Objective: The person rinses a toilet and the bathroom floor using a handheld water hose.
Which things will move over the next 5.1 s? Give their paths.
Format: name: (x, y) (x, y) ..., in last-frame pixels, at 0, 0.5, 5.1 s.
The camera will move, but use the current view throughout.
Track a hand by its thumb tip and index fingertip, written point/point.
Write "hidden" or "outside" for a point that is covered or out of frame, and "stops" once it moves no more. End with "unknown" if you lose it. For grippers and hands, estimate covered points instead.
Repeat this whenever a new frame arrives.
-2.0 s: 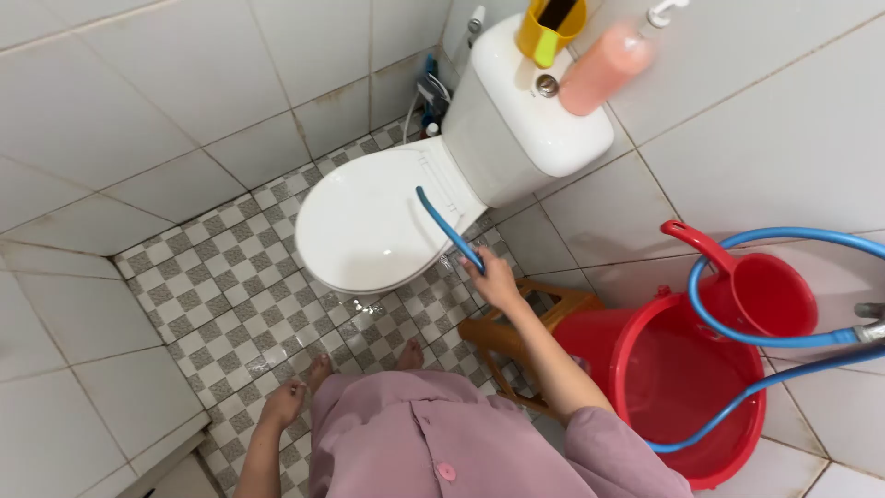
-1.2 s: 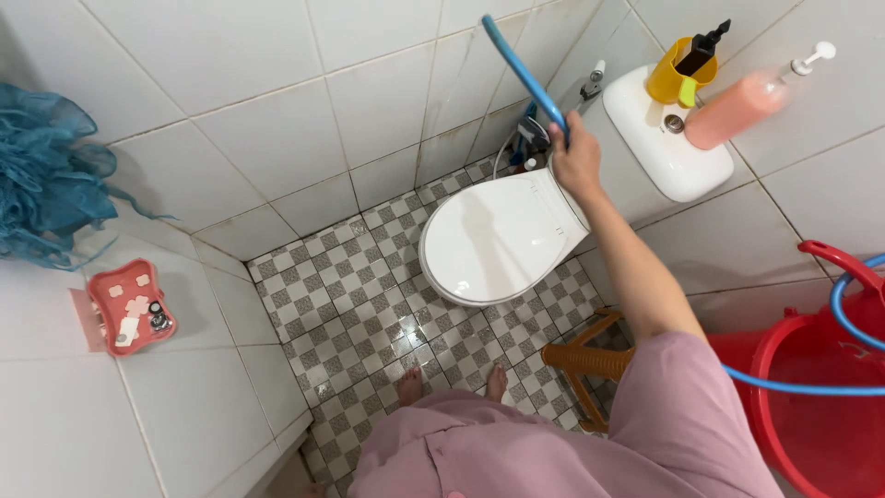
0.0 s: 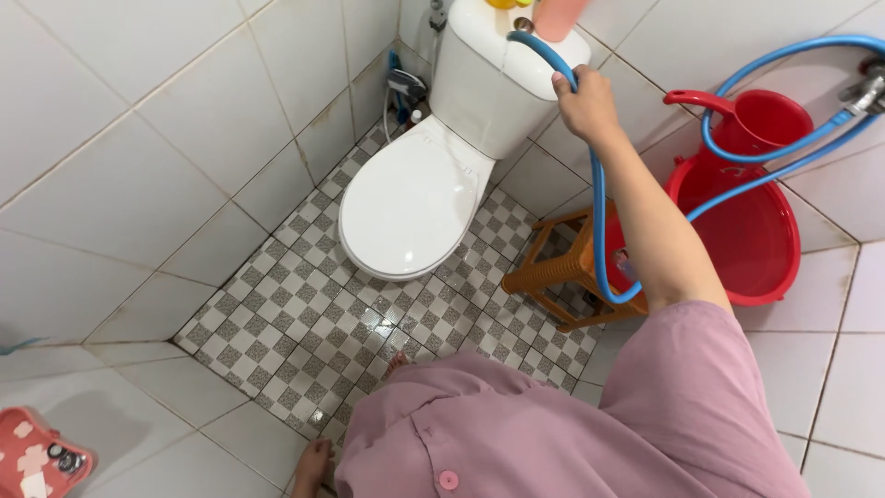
blue water hose: (698, 212) (635, 285) (628, 143)
left hand: (334, 428)/(334, 431) (347, 423)/(352, 436) unknown
right hand: (556, 74)/(568, 95) (640, 59)/(640, 81) outside

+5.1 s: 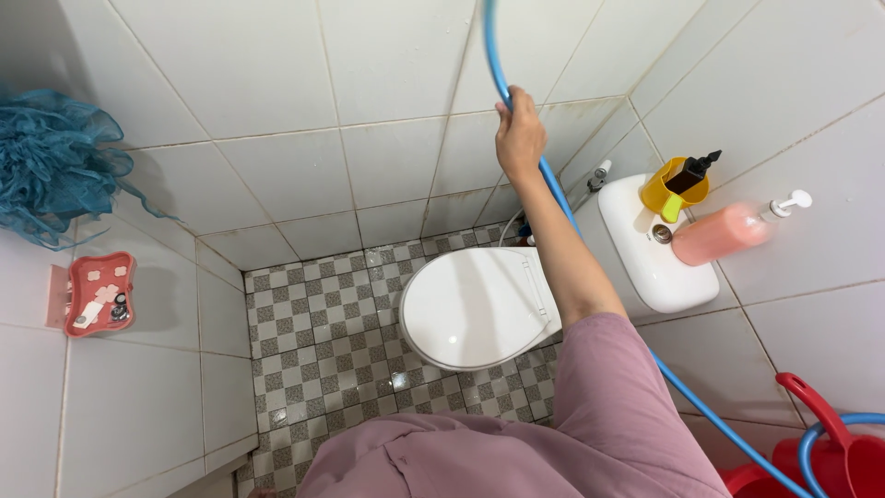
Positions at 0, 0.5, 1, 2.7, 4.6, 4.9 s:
blue water hose: (705, 412) (692, 408) (697, 423) (715, 407) hidden (781, 465)
right hand: (499, 102)/(506, 90) (483, 135)/(489, 124) (484, 167)/(492, 158) outside outside outside

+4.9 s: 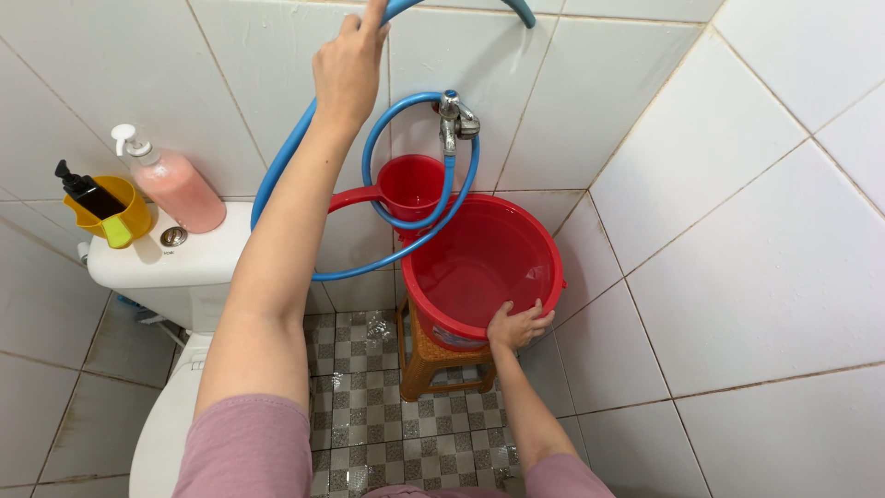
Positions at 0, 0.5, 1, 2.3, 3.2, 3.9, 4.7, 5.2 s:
blue water hose: (359, 271) (350, 281) (355, 276) (350, 282) (327, 306) (320, 317) (316, 325) (308, 338)
left hand: (383, 23)/outside outside/(232, 10) (330, 2)/outside (312, 28)/(319, 40) (44, 108)/(15, 88) (9, 182)/outside (82, 180)/(55, 163) (174, 195)/(151, 173)

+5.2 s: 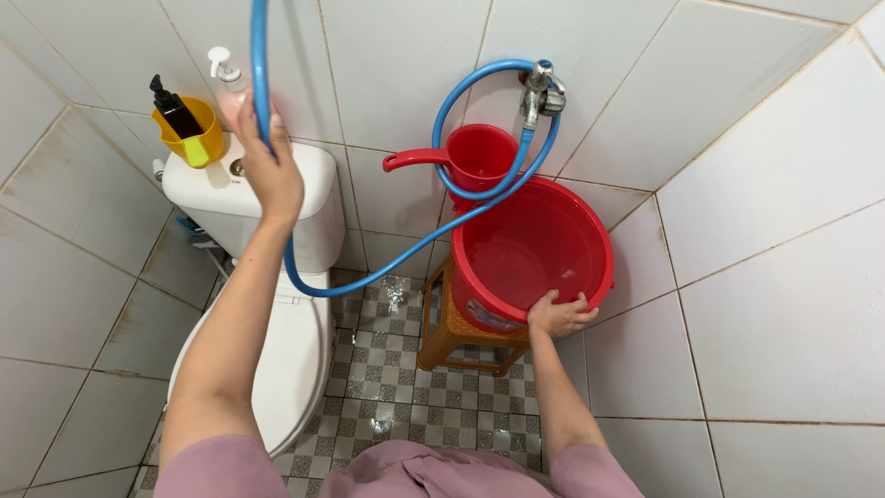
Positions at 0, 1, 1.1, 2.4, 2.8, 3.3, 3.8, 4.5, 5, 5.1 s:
blue water hose: (366, 281) (381, 266) (383, 264) (374, 272) (368, 277) (374, 262) (388, 254) (388, 267) (382, 267) (389, 252)
left hand: (270, 118)/(251, 93) (374, 64)/(365, 30) (380, 61)/(372, 27) (307, 56)/(294, 33) (241, 76)/(227, 55) (226, 42)/(196, 14) (431, 61)/(416, 25) (402, 63)/(389, 38) (276, 57)/(251, 37) (298, 25)/outside

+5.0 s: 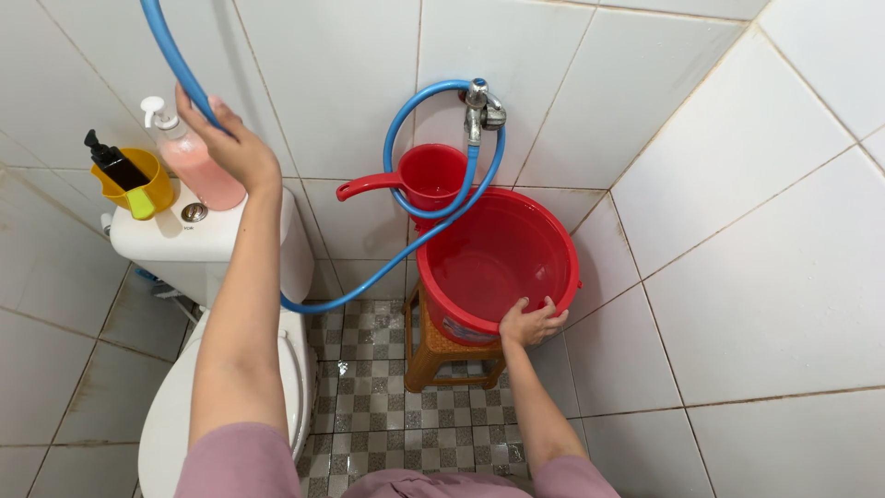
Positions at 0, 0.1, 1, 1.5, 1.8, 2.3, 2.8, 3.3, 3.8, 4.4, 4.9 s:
blue water hose: (346, 299) (350, 283) (376, 260) (357, 276) (360, 263) (386, 249) (370, 273) (342, 296) (337, 300) (363, 266) (387, 258)
left hand: (210, 103)/(182, 86) (228, 70)/(199, 48) (410, 23)/outside outside outside outside outside (331, 58)/(324, 39) (234, 31)/(216, 10) outside (474, 23)/(472, 0)

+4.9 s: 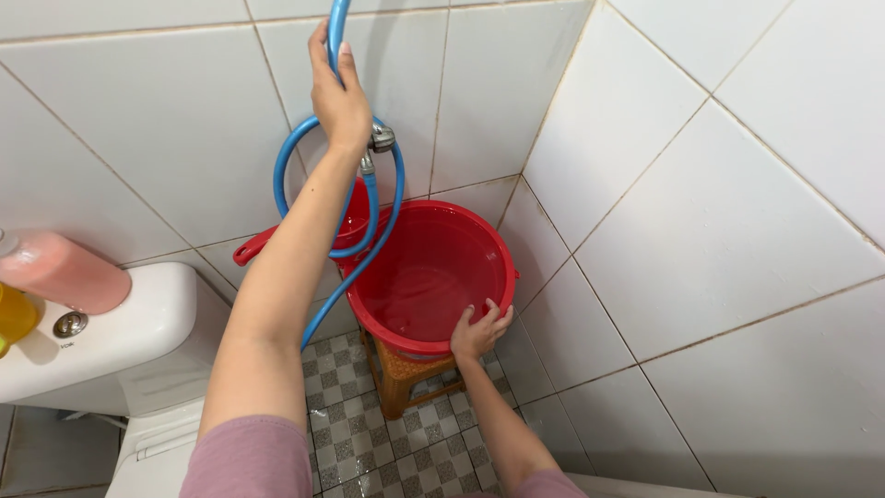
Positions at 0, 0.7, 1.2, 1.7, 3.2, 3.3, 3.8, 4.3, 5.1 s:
blue water hose: (317, 321) (323, 350) (326, 342) hidden (429, 293) (421, 296) (373, 324) (352, 343) (345, 352)
left hand: (337, 50)/(328, 26) (259, 63)/(234, 38) (326, 38)/(309, 1) unknown

